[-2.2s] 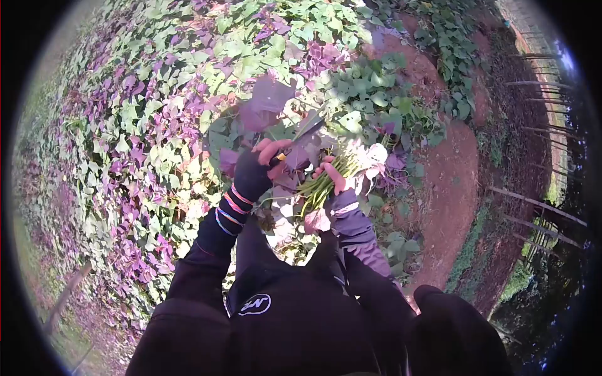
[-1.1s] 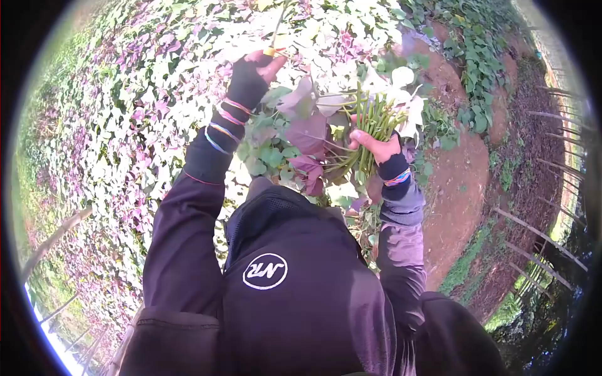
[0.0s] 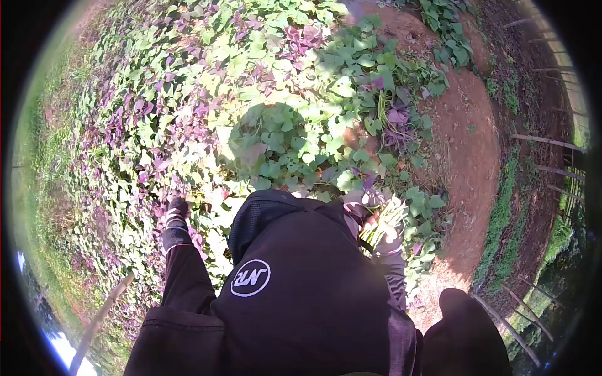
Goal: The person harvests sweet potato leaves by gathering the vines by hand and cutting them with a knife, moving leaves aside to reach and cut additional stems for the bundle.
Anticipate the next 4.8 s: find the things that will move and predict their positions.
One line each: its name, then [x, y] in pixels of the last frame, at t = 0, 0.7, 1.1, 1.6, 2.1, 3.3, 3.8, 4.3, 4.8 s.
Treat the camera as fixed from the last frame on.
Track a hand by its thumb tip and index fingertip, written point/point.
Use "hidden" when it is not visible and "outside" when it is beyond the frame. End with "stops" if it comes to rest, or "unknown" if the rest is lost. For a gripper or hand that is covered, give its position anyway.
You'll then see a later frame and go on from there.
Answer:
knife with black and yellow handle: hidden [273, 249] [307, 241] [189, 109] [319, 106] [287, 73] [285, 77] [310, 88] [322, 92]
bundle of sweet potato stems and leaves: [382, 224] [448, 203] [443, 177] [418, 119] [371, 109] [339, 99] [349, 113] [343, 113] [331, 104]
left hand: [191, 202]/[189, 207] [286, 260]/[287, 262] [326, 257]/[315, 257] [189, 121]/[185, 124] [315, 110]/[316, 104] [287, 76]/[285, 73] [287, 81]/[284, 80] [313, 92]/[310, 85] [327, 95]/[328, 95]
right hand: [388, 215]/[384, 217] [443, 191]/[444, 197] [438, 168]/[439, 170] [421, 100]/[420, 107] [372, 97]/[373, 101] [329, 103]/[329, 100] [340, 119]/[343, 113] [336, 112]/[335, 113] [331, 104]/[324, 102]

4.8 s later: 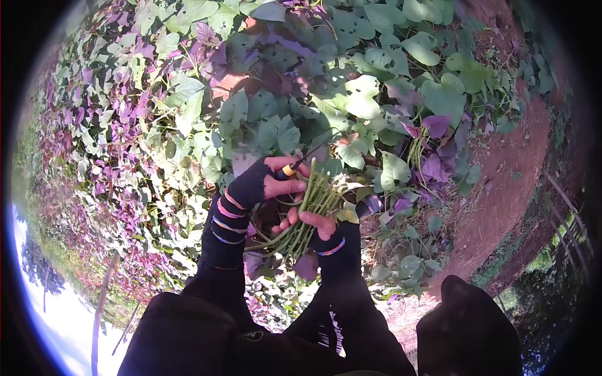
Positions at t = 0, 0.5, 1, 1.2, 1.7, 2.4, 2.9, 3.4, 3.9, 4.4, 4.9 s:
knife with black and yellow handle: [294, 166] [268, 78] [303, 237] [300, 239] [216, 186] [281, 154] [328, 130] [292, 125] [296, 114] [309, 189] [302, 62]
bundle of sweet potato stems and leaves: [309, 212] [337, 212] [323, 217] [320, 230] [325, 248] [338, 228] [336, 226] [334, 204] [343, 196] [327, 116] [340, 163]
left hand: [301, 188]/[308, 175] [281, 79]/[276, 77] [305, 246]/[317, 236] [298, 250]/[309, 234] [241, 208]/[241, 196] [283, 168]/[286, 153] [319, 133]/[321, 124] [289, 132]/[289, 123] [290, 124]/[288, 116] [288, 180]/[301, 170] [293, 70]/[293, 59]
right hand: [306, 216]/[294, 196] [325, 213]/[330, 206] [336, 203]/[334, 197] [309, 236]/[312, 226] [317, 264]/[319, 250] [333, 228]/[336, 216] [332, 224]/[334, 219] [326, 204]/[329, 198] [333, 190]/[338, 184] [310, 115]/[311, 109] [333, 164]/[330, 149]

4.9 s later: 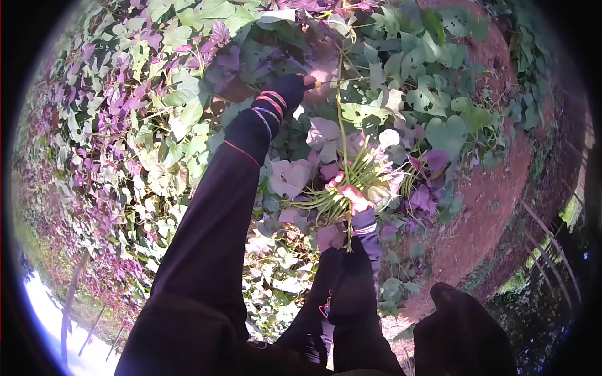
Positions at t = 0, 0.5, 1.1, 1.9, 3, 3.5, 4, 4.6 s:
knife with black and yellow handle: [320, 84] [267, 132] [166, 101] [191, 49] [163, 209] [186, 155] [123, 163] [138, 81]
bundle of sweet potato stems and leaves: [350, 190] [295, 217] [268, 160] [263, 185] [224, 211] [241, 224] [273, 211] [220, 178]
left hand: [309, 91]/[311, 79] [277, 155]/[277, 143] [161, 121]/[160, 85] [201, 58]/[195, 52] [165, 221]/[164, 204] [183, 167]/[180, 163] [129, 161]/[130, 162] [140, 89]/[135, 82]
right hand: [343, 191]/[341, 176] [289, 239]/[280, 210] [267, 152]/[268, 131] [269, 177]/[269, 167] [205, 219]/[211, 218] [227, 240]/[232, 234] [263, 207]/[271, 202] [212, 168]/[224, 167]

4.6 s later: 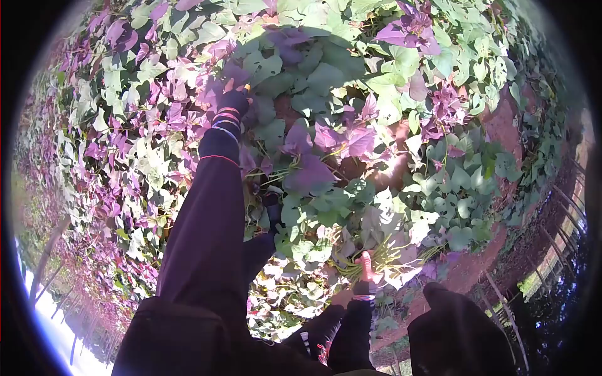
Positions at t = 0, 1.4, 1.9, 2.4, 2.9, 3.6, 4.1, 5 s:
knife with black and yellow handle: [247, 87] [258, 237] [322, 264] [423, 289] [406, 221] [348, 196] [351, 171] [299, 139]
bundle of sweet potato stems and leaves: [369, 262] [334, 277] [352, 308] [410, 286] [396, 284] [377, 250] [368, 249] [358, 271]
left hand: [249, 101]/[242, 86] [256, 242]/[252, 237] [337, 279]/[332, 268] [414, 296]/[429, 285] [406, 237]/[402, 232] [341, 202]/[347, 194] [347, 179]/[351, 169] [298, 147]/[297, 136]
right hand: [365, 254]/[368, 252] [324, 293]/[322, 277] [341, 321]/[342, 307] [406, 283]/[408, 276] [400, 283]/[397, 276] [373, 246]/[374, 241] [363, 243]/[365, 239] [349, 268]/[354, 264]

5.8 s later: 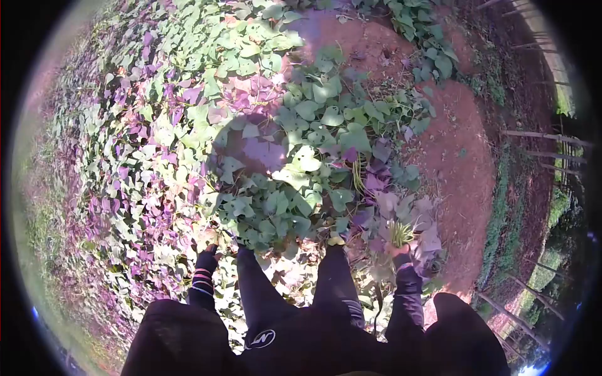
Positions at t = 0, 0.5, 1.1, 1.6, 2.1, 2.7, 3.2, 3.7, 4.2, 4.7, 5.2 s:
knife with black and yellow handle: [213, 239] hidden hidden hidden hidden [142, 218] [153, 226] [125, 149] [129, 157] [146, 197] [147, 178]
bundle of sweet potato stems and leaves: [401, 235] [387, 266] [383, 282] [437, 258] [392, 270] [422, 212] [433, 253] [304, 363] [315, 350] [389, 298] [351, 184]
left hand: [221, 255]/[216, 246] [224, 288]/[222, 283] [164, 237]/[159, 228] [210, 288]/[199, 276] [141, 236]/[140, 237] [148, 223]/[147, 220] [159, 234]/[157, 231] [123, 162]/[125, 159] [128, 168]/[129, 167] [148, 211]/[146, 207] [150, 190]/[149, 186]
right hand: [384, 243]/[387, 241] [382, 262]/[378, 261] [369, 286]/[370, 287] [424, 250]/[425, 251] [375, 264]/[378, 267] [411, 208]/[414, 210] [417, 256]/[420, 255] [313, 342]/[313, 344] [317, 339]/[317, 341] [380, 288]/[381, 290] [347, 171]/[355, 171]

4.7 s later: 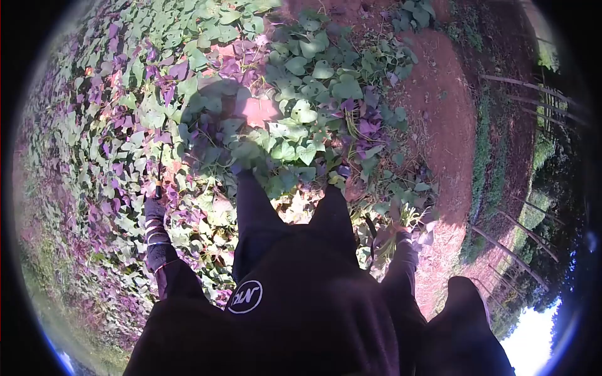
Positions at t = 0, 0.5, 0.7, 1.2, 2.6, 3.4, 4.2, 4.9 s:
knife with black and yellow handle: [159, 181] [155, 163] [193, 122] [272, 84] [206, 128] [280, 81] [213, 68] [271, 86]
bundle of sweet potato stems and leaves: [404, 227] [368, 129] [325, 107] [324, 97] [287, 103] [282, 80] [289, 82] [299, 91]
left hand: [164, 195]/[161, 192] [161, 173]/[158, 170] [200, 136]/[199, 134] [282, 92]/[276, 92] [214, 124]/[210, 127] [274, 90]/[271, 78] [219, 74]/[216, 73] [265, 95]/[265, 87]
right hand: [395, 219]/[395, 220] [364, 118]/[370, 118] [323, 95]/[326, 95] [318, 92]/[320, 91] [286, 115]/[280, 109] [281, 80]/[274, 81] [283, 82]/[283, 81] [295, 97]/[294, 89]

